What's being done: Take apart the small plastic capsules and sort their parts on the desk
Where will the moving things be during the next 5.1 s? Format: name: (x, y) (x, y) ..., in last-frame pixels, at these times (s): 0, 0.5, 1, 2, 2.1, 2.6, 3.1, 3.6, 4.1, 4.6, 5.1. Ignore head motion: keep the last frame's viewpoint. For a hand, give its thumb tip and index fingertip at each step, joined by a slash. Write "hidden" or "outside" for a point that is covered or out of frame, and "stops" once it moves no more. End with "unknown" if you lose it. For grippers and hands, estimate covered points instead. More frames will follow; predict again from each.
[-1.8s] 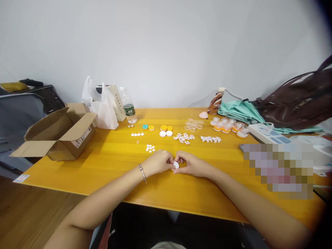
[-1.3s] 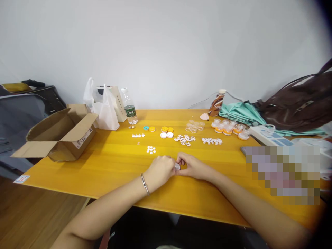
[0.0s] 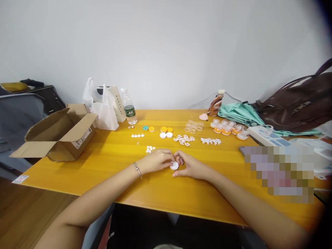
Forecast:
left hand: (174, 164)/(175, 164) (175, 162)/(177, 165) (175, 162)/(177, 166) (154, 146)/(154, 147) (150, 146)/(151, 147) (152, 151)/(151, 151) (174, 164)/(171, 162) (174, 164)/(170, 163) (173, 165)/(171, 164) (173, 165)/(171, 164) (175, 165)/(174, 162)

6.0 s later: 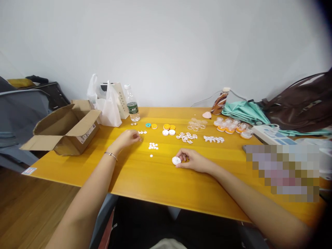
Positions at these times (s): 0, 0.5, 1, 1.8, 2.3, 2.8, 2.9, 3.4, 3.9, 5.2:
white round disc with centre hole: (176, 160) (176, 160) (176, 161) (176, 160) (171, 147) (148, 124) stops
small white gear with spindle: hidden hidden hidden hidden (177, 161) (177, 161) (177, 161) (177, 161) (177, 161) (133, 132)
clear plastic capsule dome: (247, 133) (247, 133) (247, 133) (247, 133) (247, 133) (247, 133) (247, 133) (247, 133) (247, 134) (186, 156)
orange capsule base: (246, 137) (246, 137) (246, 137) (246, 137) (246, 137) (246, 137) (246, 137) (246, 137) (245, 137) (184, 162)
left hand: (141, 138)/(139, 139) (140, 140)/(139, 142) (153, 155)/(149, 153) (175, 165)/(176, 157) (170, 149)/(169, 144) (149, 125)/(146, 125) (150, 126)/(147, 126) (165, 142)/(167, 136) (177, 163)/(180, 159) (132, 130)/(133, 128)
right hand: (176, 166)/(177, 159) (177, 166)/(177, 159) (177, 166)/(177, 159) (177, 165)/(177, 156) (181, 163)/(180, 152) (180, 162)/(180, 155) (180, 162)/(180, 156) (207, 129)/(207, 130) (243, 127)/(257, 121) (185, 158)/(183, 154)

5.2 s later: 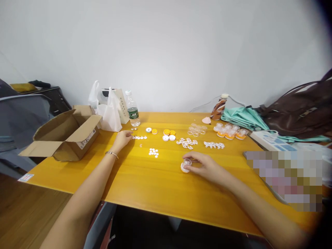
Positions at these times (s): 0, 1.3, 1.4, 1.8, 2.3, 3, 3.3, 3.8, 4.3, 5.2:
clear plastic capsule dome: (187, 163) (177, 165) (178, 165) (176, 165) (177, 164) (176, 166) (176, 166) (177, 165) (176, 164) (174, 169)
orange capsule base: (185, 169) (177, 169) (178, 169) (176, 169) (176, 169) (176, 169) (176, 169) (176, 168) (176, 167) (175, 171)
white round capsule plate: (185, 167) (177, 168) (177, 168) (176, 167) (176, 167) (176, 167) (176, 168) (176, 166) (176, 165) (175, 169)
left hand: (132, 136)/(133, 133) (178, 175)/(175, 167) (179, 176)/(176, 166) (179, 175)/(174, 167) (179, 175)/(173, 167) (176, 174)/(174, 167) stops
right hand: (186, 165)/(184, 160) (177, 174)/(181, 169) (177, 173)/(181, 169) (176, 172)/(180, 162) (170, 165)/(176, 162) (174, 167)/(173, 164) (173, 170)/(174, 161) (174, 167)/(174, 157) (173, 167)/(174, 154) (175, 168)/(172, 163)

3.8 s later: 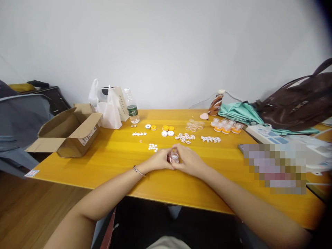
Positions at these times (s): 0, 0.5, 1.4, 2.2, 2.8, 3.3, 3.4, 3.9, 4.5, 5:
clear plastic capsule dome: (174, 156) (174, 155) (171, 158) (199, 128) stops
small white axle holder: (174, 157) (175, 157) (174, 160) (175, 158) (176, 157) (176, 156) (176, 157) (183, 145) (176, 145) (175, 148)
left hand: (175, 167)/(174, 159) (175, 167)/(172, 159) (174, 167)/(174, 159) (177, 166)/(176, 160) (179, 165)/(176, 158) (178, 164)/(173, 160) (177, 164)/(173, 161) (177, 166)/(179, 157) (176, 147)/(179, 143) (175, 152)/(177, 145)
right hand: (173, 160)/(173, 151) (172, 160)/(173, 148) (173, 161)/(171, 156) (201, 131)/(205, 127) (198, 128)/(203, 123) (177, 159)/(176, 158) (177, 158)/(175, 159) (179, 148)/(181, 148) (177, 147)/(176, 151) (178, 149)/(175, 148)

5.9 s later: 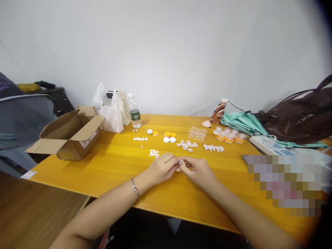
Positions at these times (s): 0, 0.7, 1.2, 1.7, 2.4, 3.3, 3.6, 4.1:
small white axle holder: (181, 162) (178, 158) (171, 150) (173, 152) (178, 156) (177, 159) stops
small white spoked wheel: (182, 161) (180, 158) (195, 144) (192, 144) (196, 144) stops
small white spoked wheel: hidden hidden (171, 150) (174, 152) (179, 155) (177, 158) stops
left hand: (178, 165)/(181, 163) (178, 162)/(180, 158) (173, 151)/(175, 147) (176, 153)/(174, 148) (178, 157)/(174, 156) (177, 159)/(175, 158) (177, 157)/(173, 157) (178, 156)/(174, 157)
right hand: (180, 163)/(175, 164) (180, 159)/(177, 160) (196, 143)/(197, 143) (191, 143)/(190, 142) (178, 158)/(178, 156) (178, 156)/(179, 157) stops

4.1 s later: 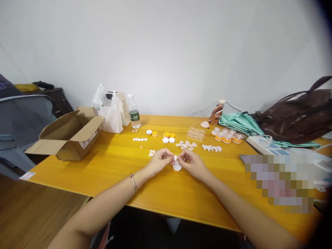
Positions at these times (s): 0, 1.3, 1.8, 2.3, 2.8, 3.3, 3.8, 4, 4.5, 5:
white round capsule plate: (177, 167) (177, 167) (177, 167) (177, 167) (177, 167) (177, 167) (177, 167) (177, 165) (176, 160) (165, 137)
small white axle holder: (175, 158) (170, 152) (172, 156) (176, 157) (212, 137) (228, 149) (226, 150) stops
small white spoked wheel: (176, 158) (189, 147) stops
left hand: (177, 156)/(173, 157) (172, 155)/(172, 155) (177, 157)/(174, 153) (177, 158)/(173, 156) (174, 155)/(176, 153) (175, 158)/(177, 157) (177, 166)/(176, 160) (178, 172)/(178, 164) (175, 166)/(173, 160) (166, 140)/(165, 137)
right hand: (178, 158)/(180, 159) (189, 145)/(190, 146) (180, 155)/(178, 155) (178, 163)/(180, 162) (213, 137)/(214, 140) (226, 147)/(230, 152) (202, 147)/(205, 148) (178, 176)/(178, 163) (176, 171)/(178, 166) (177, 172)/(177, 164)

